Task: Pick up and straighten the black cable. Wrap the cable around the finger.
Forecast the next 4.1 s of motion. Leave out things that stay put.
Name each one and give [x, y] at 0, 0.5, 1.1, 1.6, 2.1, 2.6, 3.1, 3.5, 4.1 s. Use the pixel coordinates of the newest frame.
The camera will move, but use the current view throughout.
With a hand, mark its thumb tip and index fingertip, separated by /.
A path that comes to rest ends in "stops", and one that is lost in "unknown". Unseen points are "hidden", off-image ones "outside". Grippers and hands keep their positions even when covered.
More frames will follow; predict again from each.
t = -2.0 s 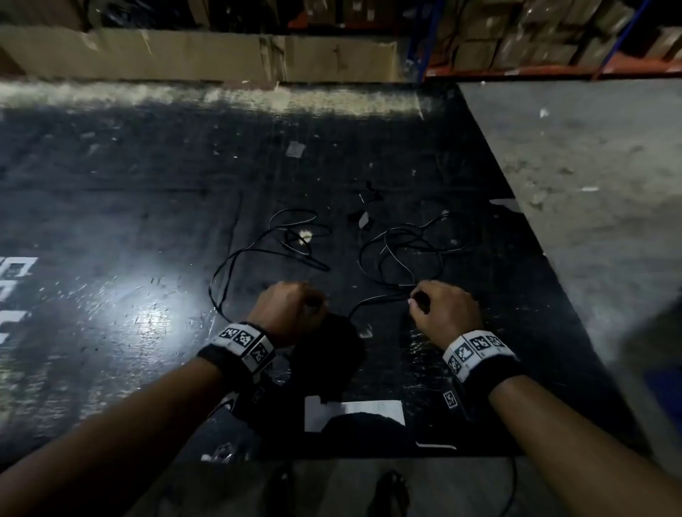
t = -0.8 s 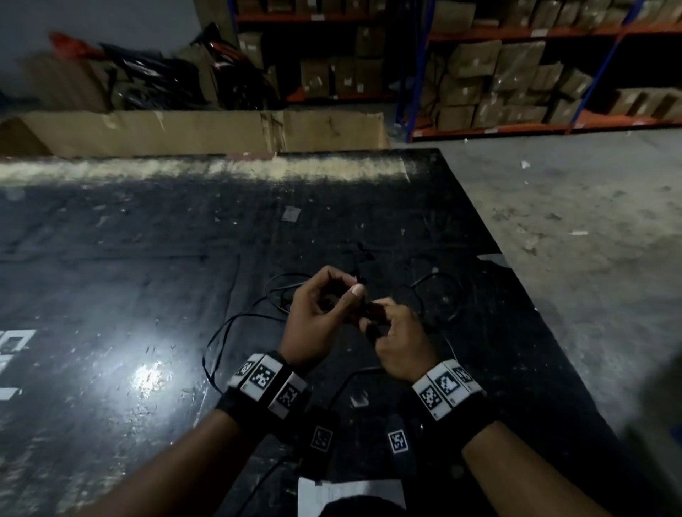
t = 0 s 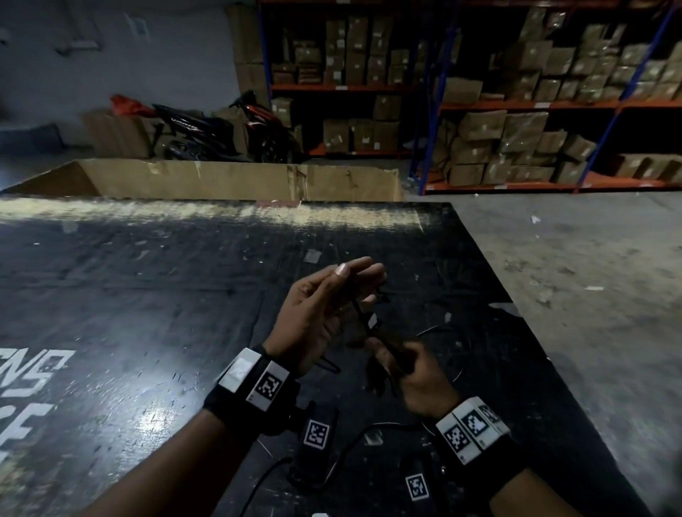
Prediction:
black cable: [364, 318] [334, 287] [369, 369] [363, 351] [337, 291] [332, 295] [357, 355] [354, 320] [341, 292]
left hand: [340, 273]/[366, 265] [269, 211]/[294, 187] [367, 332]/[409, 331] [365, 324]/[388, 315] [305, 229]/[329, 211] [318, 249]/[352, 236] [364, 343]/[386, 343] [351, 315]/[362, 316] [316, 253]/[332, 253]
right hand: [369, 337]/[351, 346] [389, 353]/[373, 363] [409, 310]/[408, 320] [377, 293]/[381, 306] [376, 367]/[363, 354] [373, 345]/[387, 388] [368, 321]/[374, 326] [366, 330]/[368, 334] [353, 356]/[333, 382]

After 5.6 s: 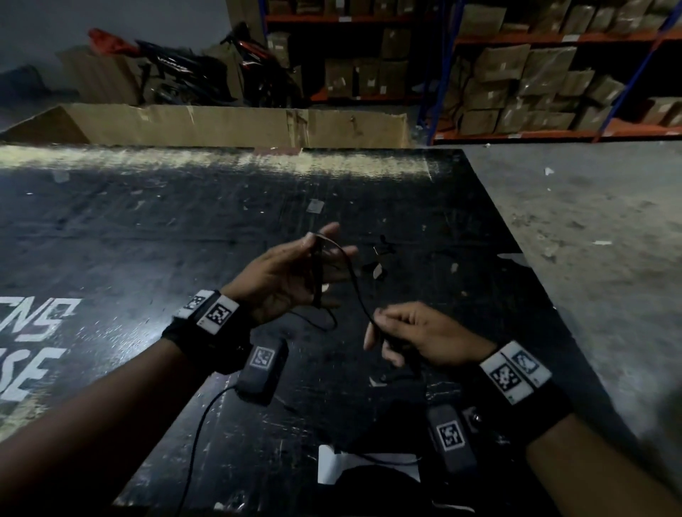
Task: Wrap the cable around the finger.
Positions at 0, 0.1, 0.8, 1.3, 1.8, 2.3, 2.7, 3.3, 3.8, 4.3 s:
black cable: [323, 267] [318, 254] [341, 265] [340, 323] [336, 304] [308, 210] [316, 214] [340, 312] [324, 249] [322, 245]
left hand: [315, 242]/[341, 233] [304, 224]/[331, 213] [338, 225]/[375, 219] [345, 319]/[362, 332] [342, 282]/[358, 295] [293, 182]/[315, 171] [297, 175]/[335, 164] [346, 292]/[363, 300] [307, 216]/[335, 206] [314, 206]/[347, 199]
right hand: [373, 313]/[371, 346] [378, 316]/[377, 355] [370, 305]/[359, 318] [357, 285]/[363, 287] [362, 298]/[358, 315] [372, 307]/[353, 308] [374, 309]/[363, 315] [357, 262]/[361, 268] [365, 294]/[345, 283] [379, 302]/[374, 318]

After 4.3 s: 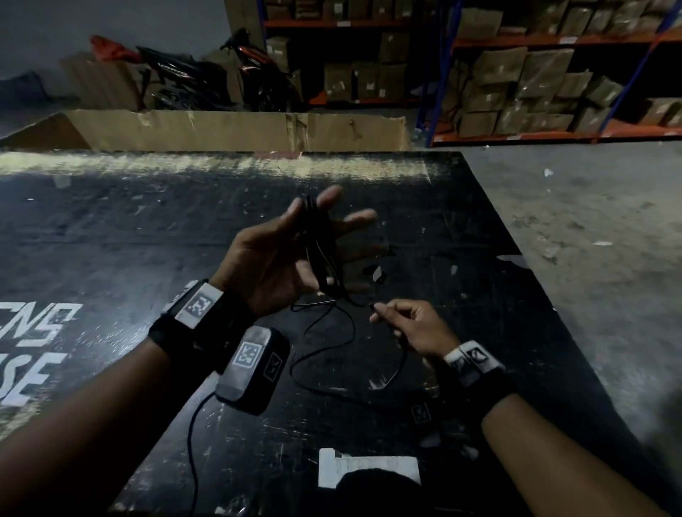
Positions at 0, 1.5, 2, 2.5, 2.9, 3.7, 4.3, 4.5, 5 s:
black cable: [321, 248] [343, 337] [320, 298] [279, 249] [343, 359] [310, 261] [351, 360] [335, 346] [298, 272]
left hand: [312, 210]/[344, 203] [351, 316]/[373, 332] [314, 277]/[339, 280] [260, 220]/[293, 204] [349, 338]/[366, 352] [288, 233]/[313, 219] [353, 335]/[374, 347] [335, 320]/[350, 336] [274, 245]/[302, 228]
right hand: [378, 305]/[373, 321] [353, 298]/[370, 301] [352, 277]/[340, 268] [356, 343]/[341, 344] [355, 305]/[367, 302] [351, 327]/[334, 310] [350, 297]/[370, 302] [340, 285]/[349, 294] [341, 325]/[331, 334]

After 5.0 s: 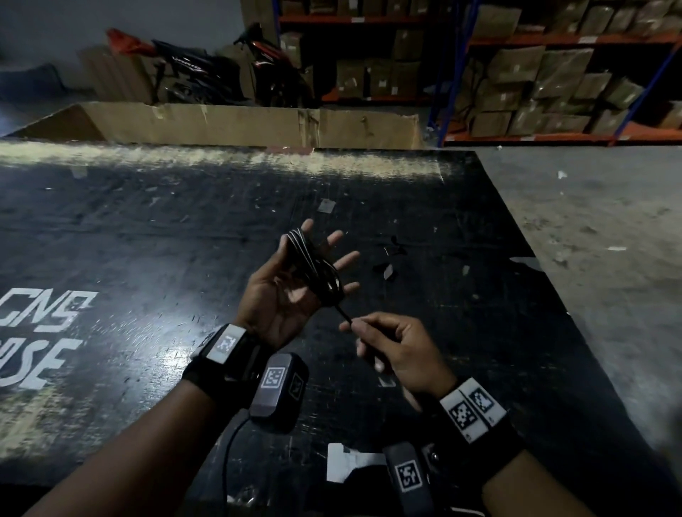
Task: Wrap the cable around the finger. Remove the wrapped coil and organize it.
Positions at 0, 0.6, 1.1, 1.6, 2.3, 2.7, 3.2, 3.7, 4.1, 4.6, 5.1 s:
black cable: [314, 268] [336, 284] [345, 295] [365, 332] [372, 317] [334, 262] [324, 258] [350, 283] [363, 301] [374, 305] [384, 316]
left hand: [291, 240]/[319, 224] [306, 258]/[338, 243] [316, 279]/[344, 293] [373, 295]/[371, 312] [357, 285]/[366, 303] [305, 239]/[316, 261] [295, 243]/[309, 256] [319, 266]/[331, 284] [335, 276]/[351, 288] [343, 268]/[376, 286] [374, 288]/[382, 307]
right hand: [356, 321]/[346, 330] [369, 320]/[360, 314] [375, 298]/[373, 287] [383, 315]/[377, 304] [385, 305]/[385, 273] [423, 294]/[379, 324] [360, 360]/[351, 339] [415, 267]/[410, 255] [393, 266]/[381, 262] [399, 285]/[395, 269] [407, 297]/[402, 281]

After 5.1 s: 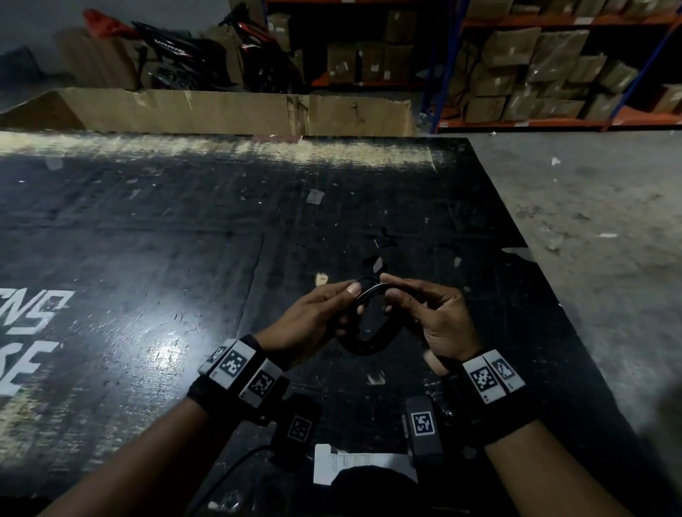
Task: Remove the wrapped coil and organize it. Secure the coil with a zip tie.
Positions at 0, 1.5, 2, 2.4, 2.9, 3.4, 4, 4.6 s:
black cable: [369, 317] [330, 285] [325, 280] [344, 278] [346, 286] [332, 292] [331, 304] [334, 310]
black tie strip: [374, 263] [376, 262] [345, 274] [341, 265] [333, 250] [329, 249] [339, 264] [353, 287]
left hand: [358, 287]/[366, 308] [308, 269]/[315, 277] [304, 264]/[317, 274] [328, 262]/[339, 282] [330, 268]/[339, 282] [316, 271]/[330, 260] [320, 276]/[337, 274] [336, 286]/[342, 294]
right hand: [392, 296]/[388, 279] [379, 264]/[373, 262] [355, 275]/[361, 273] [345, 277]/[360, 276] [354, 279]/[371, 277] [341, 278]/[350, 274] [354, 280]/[354, 277] [359, 293]/[369, 279]

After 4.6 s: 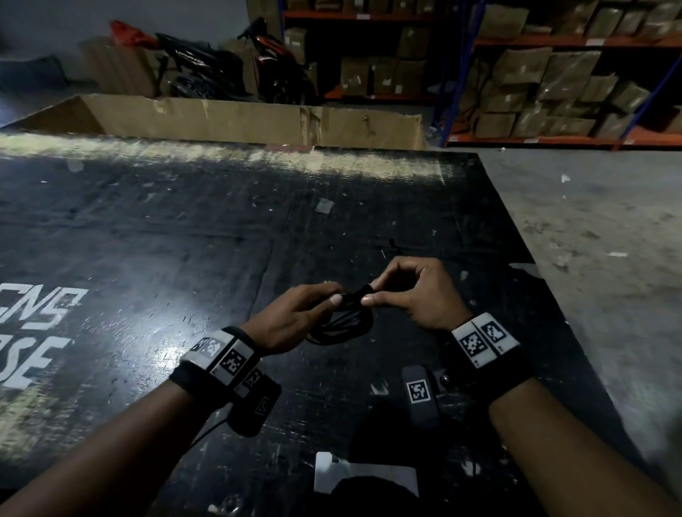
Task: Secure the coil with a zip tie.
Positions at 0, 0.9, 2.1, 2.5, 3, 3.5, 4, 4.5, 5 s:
black cable: [341, 318] [350, 273] [343, 301] [332, 292] [331, 277] [354, 272] [362, 288] [355, 294] [359, 300]
black tie strip: [360, 295] [320, 239] [328, 332] [324, 324] [329, 308] [333, 314] [339, 321] [345, 329] hidden
black tie strip: [391, 250] [391, 250] [391, 250] [387, 249] [376, 246] [363, 282] [363, 255] [362, 257] [377, 279]
left hand: [344, 294]/[349, 303] [323, 261]/[334, 275] [330, 275]/[340, 263] [317, 273]/[328, 260] [316, 260]/[323, 250] [349, 262]/[353, 253] [349, 272]/[355, 257] [344, 272]/[354, 259] [355, 290]/[371, 280]
right hand: [366, 301]/[376, 289] [362, 301]/[358, 298] [394, 255]/[401, 251] [385, 254]/[388, 248] [383, 248]/[388, 242] [359, 283]/[364, 279] [373, 279]/[384, 278] [379, 293]/[375, 285] [383, 288]/[384, 280]

